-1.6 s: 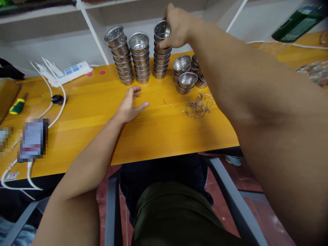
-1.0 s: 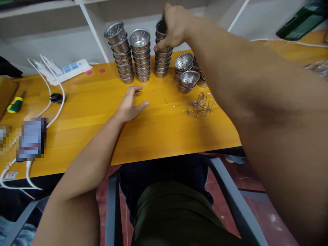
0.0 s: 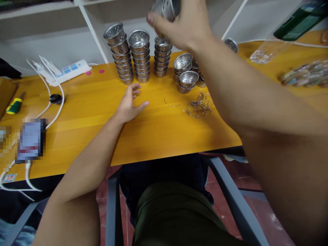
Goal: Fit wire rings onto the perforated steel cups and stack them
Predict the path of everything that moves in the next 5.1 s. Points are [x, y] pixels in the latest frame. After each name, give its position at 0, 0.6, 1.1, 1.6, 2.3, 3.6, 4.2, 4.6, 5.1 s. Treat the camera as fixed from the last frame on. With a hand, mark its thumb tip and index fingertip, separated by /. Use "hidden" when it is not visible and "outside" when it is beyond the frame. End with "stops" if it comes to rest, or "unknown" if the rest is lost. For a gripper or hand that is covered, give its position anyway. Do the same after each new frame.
perforated steel cup: [162, 14] [142, 98] [138, 92] [138, 92] [133, 91] [138, 89] [139, 93] stops
perforated steel cup: [170, 8] [156, 91] [155, 92] [154, 95] stops
thin wire ring: [169, 103] hidden hidden hidden [166, 95] [156, 74] [156, 76] [152, 87] [159, 81]
left hand: [148, 104]/[139, 86] [152, 110]/[144, 90] [149, 104]/[136, 84] [149, 103]/[136, 83] [148, 101]/[133, 80] [148, 103]/[137, 81] [152, 106]/[140, 84] [152, 108]/[142, 85] [152, 106]/[139, 83]
right hand: [152, 25]/outside [141, 96]/[143, 77] [147, 101]/[146, 77] unknown

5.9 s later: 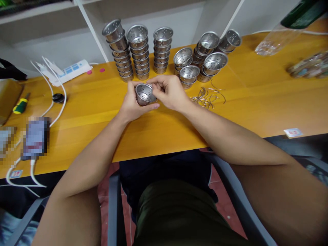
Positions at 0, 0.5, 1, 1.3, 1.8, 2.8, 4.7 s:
perforated steel cup: [146, 94] [142, 94] [142, 95] [139, 90] [136, 89] [197, 59] [192, 69]
perforated steel cup: [151, 88] [151, 88] [151, 88] [151, 88] [151, 88] [151, 88] [147, 94]
thin wire ring: [150, 85] [148, 92] [147, 97] [146, 91] hidden hidden hidden
left hand: [156, 109]/[143, 86] [152, 108]/[143, 87] [153, 106]/[142, 86] [151, 100]/[136, 79] [150, 101]/[134, 80] [153, 105]/[148, 85] [147, 106]/[143, 86]
right hand: [144, 91]/[143, 87] [148, 103]/[151, 96] [145, 104]/[150, 98] [143, 95]/[143, 84] [145, 101]/[139, 90] [183, 72]/[186, 58] [198, 97]/[195, 100]

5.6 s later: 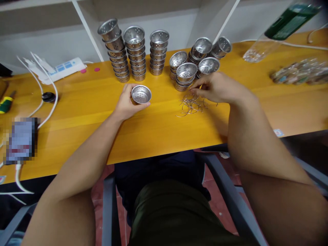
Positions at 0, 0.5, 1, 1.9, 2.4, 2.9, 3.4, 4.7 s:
thin wire ring: [190, 94] [191, 93] [154, 71] [157, 84] [151, 89] [150, 89] [149, 98] [147, 101]
left hand: [147, 106]/[139, 88] [148, 104]/[135, 84] [150, 109]/[145, 86] [153, 107]/[143, 87] [155, 108]/[143, 89] [157, 108]/[142, 90] [150, 105]/[143, 91] [153, 110]/[143, 90]
right hand: [191, 91]/[187, 94] [195, 93]/[188, 94] [151, 66]/[155, 67] [150, 87]/[153, 87] [145, 92]/[146, 91] [147, 92]/[146, 90] [147, 101]/[148, 98] [147, 108]/[147, 99]

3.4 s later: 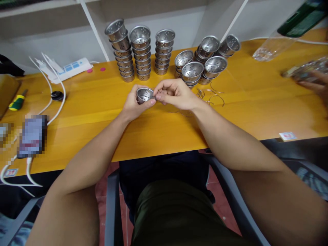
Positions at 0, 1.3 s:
right hand: [152, 99]/[153, 97] [151, 107]/[151, 98]

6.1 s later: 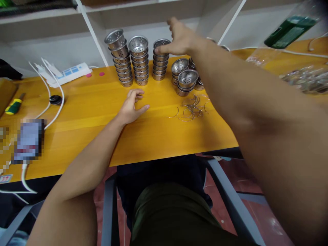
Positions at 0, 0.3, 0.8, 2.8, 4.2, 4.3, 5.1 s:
stack of perforated steel cups: [160, 61] [162, 66] [145, 94] [105, 82] stops
perforated steel cup: hidden hidden [148, 88] [157, 91] [136, 96] stops
perforated steel cup: hidden hidden [151, 82] [163, 88] [157, 96] stops
thin wire ring: [174, 113] [174, 113] [174, 113] [174, 113] [174, 113] [175, 114] [171, 105]
left hand: [146, 107]/[143, 94] [146, 107]/[142, 92] [155, 111]/[145, 92] [132, 98]/[118, 73] [150, 106]/[136, 88] stops

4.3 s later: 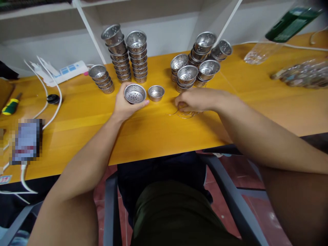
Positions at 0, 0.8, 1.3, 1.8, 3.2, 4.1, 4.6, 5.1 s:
perforated steel cup: [135, 94] [136, 93] [141, 95] [145, 97] [141, 96] [167, 64] [211, 28] [206, 34]
thin wire ring: [175, 111] [170, 102] [150, 82] [150, 89] [149, 92] hidden hidden hidden
left hand: [149, 104]/[135, 86] [149, 104]/[135, 84] [149, 108]/[139, 86] [154, 111]/[143, 89] [151, 107]/[140, 87] [153, 111]/[140, 83] [149, 105]/[140, 85] [150, 106]/[140, 87]
right hand: [185, 108]/[182, 110] [173, 109]/[175, 106] [145, 86]/[150, 86] [148, 94]/[146, 91] [148, 100]/[145, 91] [159, 83]/[166, 51] [201, 40]/[223, 32] [181, 49]/[181, 37]

